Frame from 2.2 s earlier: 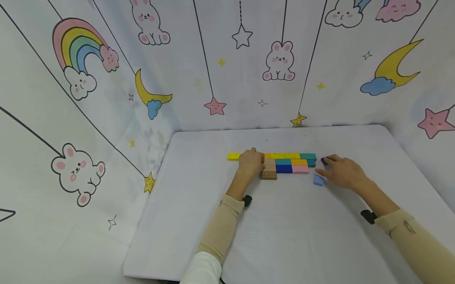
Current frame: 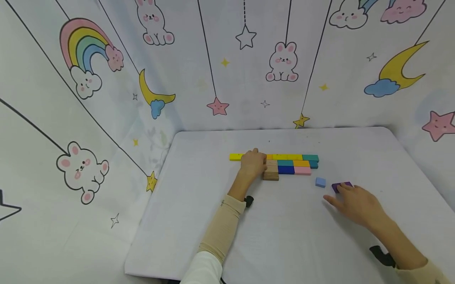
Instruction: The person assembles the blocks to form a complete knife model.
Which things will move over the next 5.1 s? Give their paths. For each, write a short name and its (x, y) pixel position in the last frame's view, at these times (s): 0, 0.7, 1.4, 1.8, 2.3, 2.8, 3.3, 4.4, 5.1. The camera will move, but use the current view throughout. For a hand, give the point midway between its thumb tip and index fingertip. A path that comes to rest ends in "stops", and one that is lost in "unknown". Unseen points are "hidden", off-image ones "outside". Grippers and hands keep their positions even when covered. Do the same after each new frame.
purple rectangular block: (342, 187) (330, 192) (322, 191) (316, 190) (309, 189) (302, 187) (298, 185) (288, 180) (287, 177)
right hand: (333, 197) (321, 202) (312, 201) (307, 201) (300, 199) (294, 198) (296, 194) (286, 190) (284, 188)

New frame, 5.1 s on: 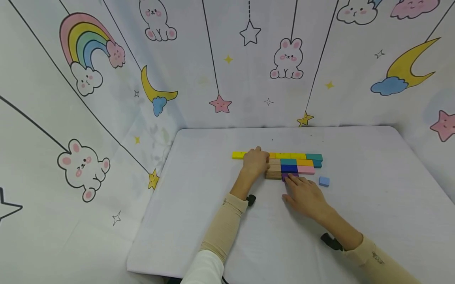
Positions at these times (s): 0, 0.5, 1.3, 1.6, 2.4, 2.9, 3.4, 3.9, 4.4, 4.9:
small light blue block: (324, 181) (324, 181) (324, 181) (324, 181) (324, 182) (324, 182) (323, 181) (319, 181) (313, 180) (307, 178)
right hand: (287, 188) (286, 187) (285, 187) (286, 186) (308, 186) (318, 189) (320, 191) (314, 192) (309, 191) (303, 190)

